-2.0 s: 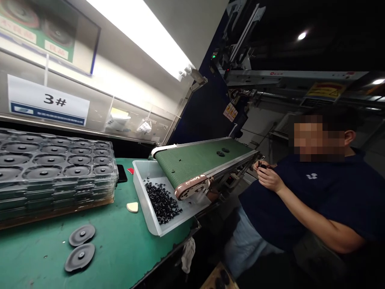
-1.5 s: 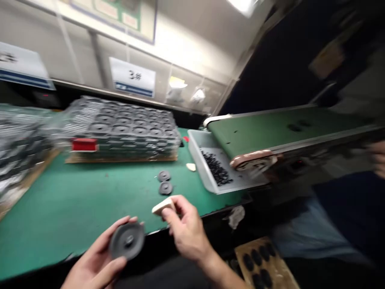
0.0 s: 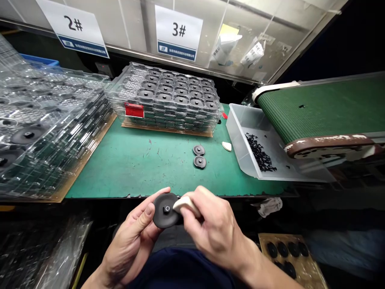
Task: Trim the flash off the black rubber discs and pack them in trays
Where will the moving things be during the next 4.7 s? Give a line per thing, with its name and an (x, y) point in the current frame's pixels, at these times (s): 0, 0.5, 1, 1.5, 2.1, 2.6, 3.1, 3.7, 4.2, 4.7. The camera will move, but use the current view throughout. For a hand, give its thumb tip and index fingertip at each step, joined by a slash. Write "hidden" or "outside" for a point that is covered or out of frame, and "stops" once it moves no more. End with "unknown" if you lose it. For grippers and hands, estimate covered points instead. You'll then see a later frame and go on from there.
black rubber disc: (165, 210) (165, 216) (165, 215) (160, 207) (156, 229) (154, 208) (156, 230) (146, 207) (133, 212) (139, 219)
cream wedge-shaped sponge: (186, 206) (182, 209) (181, 206) (176, 212) (161, 214) (163, 200) (154, 217) (147, 215) (154, 217) (160, 209)
left hand: (155, 201)/(164, 190) (157, 201)/(168, 198) (156, 198)/(170, 197) (150, 200)/(158, 191) (151, 207)/(160, 220) (143, 203)/(154, 194) (153, 204)/(166, 220) (150, 228)/(138, 193) (138, 228)/(124, 195) (131, 228)/(137, 197)
right hand: (186, 215)/(187, 226) (184, 217)/(182, 224) (181, 216)/(178, 218) (175, 217)/(171, 220) (167, 219)/(158, 215) (164, 211)/(163, 215) (160, 220)/(153, 219) (150, 221)/(151, 228) (155, 220)/(158, 229) (160, 214)/(166, 219)

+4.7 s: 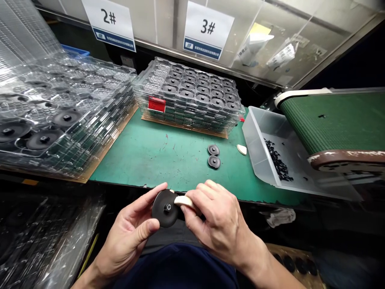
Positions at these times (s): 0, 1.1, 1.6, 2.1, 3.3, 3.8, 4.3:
black rubber disc: (166, 208) (181, 208) (177, 224) (186, 206) (170, 125) (149, 81) (154, 85)
cream wedge-shaped sponge: (185, 201) (195, 231) (192, 242) (203, 216) hidden hidden hidden
left hand: (161, 215)/(162, 187) (183, 212)/(183, 186) (187, 201)/(186, 198) (181, 205)/(183, 209) (165, 128)/(171, 124) (150, 70)/(146, 69) (193, 114)/(194, 112)
right hand: (186, 206)/(190, 212) (192, 205)/(186, 220) (190, 212)/(194, 239) (203, 192)/(195, 212) unknown

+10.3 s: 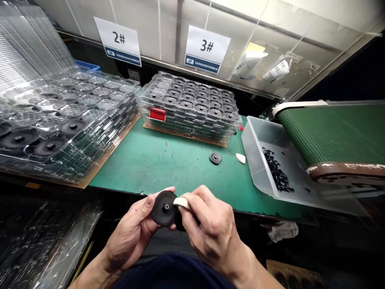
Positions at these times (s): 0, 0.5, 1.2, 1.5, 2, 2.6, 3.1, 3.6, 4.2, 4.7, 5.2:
black rubber disc: (165, 208) (161, 199) (164, 200) (154, 202) (153, 204) (155, 205) (160, 230) (166, 200) (158, 209) (161, 227) (165, 204)
cream wedge-shaped sponge: (183, 203) (174, 208) (170, 211) (167, 211) (167, 213) (170, 214) (164, 214) (170, 209) (172, 199) (152, 215) (179, 229)
left hand: (156, 194)/(171, 191) (150, 192)/(158, 180) (162, 213)/(159, 187) (156, 219)/(148, 185) (143, 207)/(149, 183) (143, 199)/(155, 186) (157, 207)/(161, 223) (165, 212)/(161, 188) (147, 203)/(158, 188) (157, 205)/(166, 208) (162, 199)/(167, 184)
right hand: (186, 208)/(179, 206) (178, 208)/(173, 209) (170, 209)/(172, 222) (168, 212)/(166, 221) (170, 211)/(172, 223) (173, 216)/(178, 225) (170, 216)/(169, 218) (171, 206)/(178, 221) (174, 202)/(180, 213) (167, 218)/(154, 209) (178, 206)/(178, 228)

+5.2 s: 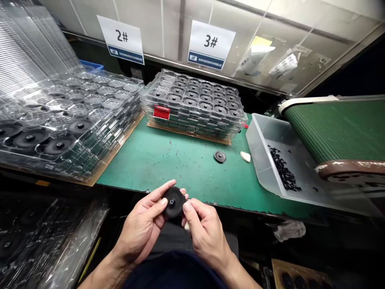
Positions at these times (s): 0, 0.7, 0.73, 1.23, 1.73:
black rubber disc: (173, 202) (180, 215) (182, 213) (177, 226) (189, 210)
cream wedge-shaped sponge: (187, 226) (193, 233) (195, 231) (188, 245) (205, 230)
left hand: (169, 197)/(173, 182) (180, 201)/(184, 194) (181, 204)/(185, 193) (185, 201)/(182, 213) (169, 199)/(174, 195)
right hand: (185, 204)/(185, 226) (191, 208)/(192, 229) (193, 207)/(194, 227) (184, 219)/(192, 241) (198, 200)/(195, 219)

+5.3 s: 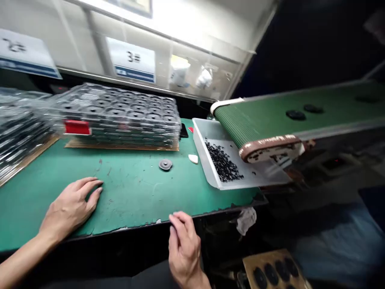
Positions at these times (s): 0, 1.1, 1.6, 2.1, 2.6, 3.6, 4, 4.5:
black rubber disc: (165, 165) outside outside outside outside outside outside outside
cream wedge-shaped sponge: hidden outside outside outside (64, 287) outside outside outside
right hand: (178, 229)/(173, 216) outside outside/(122, 273) outside outside outside outside outside

